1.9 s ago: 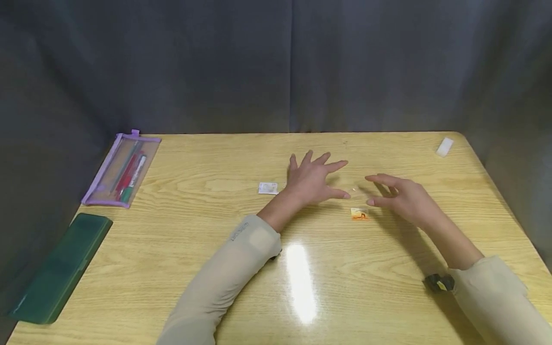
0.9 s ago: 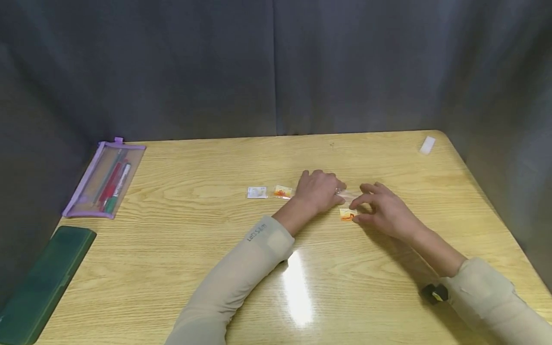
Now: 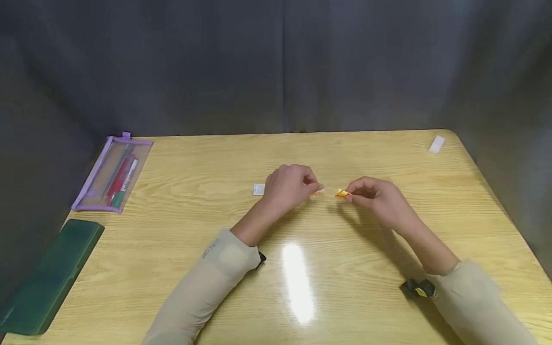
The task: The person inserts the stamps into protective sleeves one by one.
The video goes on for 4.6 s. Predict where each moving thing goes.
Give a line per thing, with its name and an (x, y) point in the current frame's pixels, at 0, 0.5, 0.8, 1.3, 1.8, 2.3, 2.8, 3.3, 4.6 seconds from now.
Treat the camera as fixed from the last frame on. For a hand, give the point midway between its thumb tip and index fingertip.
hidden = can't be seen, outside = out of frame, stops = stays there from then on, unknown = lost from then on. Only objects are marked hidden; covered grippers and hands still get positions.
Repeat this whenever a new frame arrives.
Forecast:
orange and yellow stamp: (342, 194) (314, 169) (317, 171) (317, 165) (314, 165) (316, 162) (317, 161) (311, 166) (309, 174)
clear plastic stamp sleeve: (323, 191) (291, 175) (289, 177) (293, 172) (294, 169) (296, 171) (296, 169) (297, 171) (300, 176)
left hand: (318, 187) (288, 177) (284, 174) (291, 171) (290, 167) (289, 169) (290, 169) (290, 171) (293, 174)
right hand: (342, 195) (316, 168) (317, 171) (318, 165) (315, 165) (317, 163) (318, 163) (313, 168) (309, 173)

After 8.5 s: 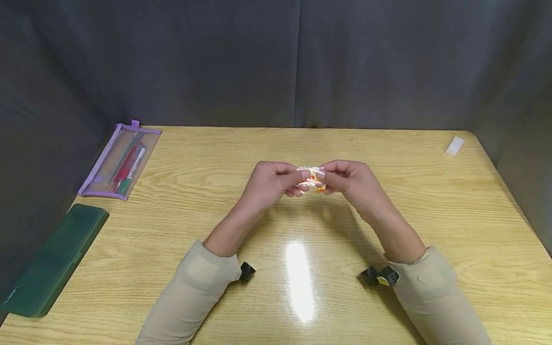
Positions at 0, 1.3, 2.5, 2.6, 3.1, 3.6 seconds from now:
orange and yellow stamp: (311, 176) (311, 174) (336, 171) (341, 173) (354, 180) (355, 187)
clear plastic stamp sleeve: (311, 176) (311, 174) (336, 171) (341, 173) (354, 180) (355, 187)
left hand: (308, 177) (303, 171) (325, 169) (330, 170) (344, 177) (344, 184)
right hand: (316, 174) (317, 170) (343, 169) (349, 171) (360, 179) (362, 186)

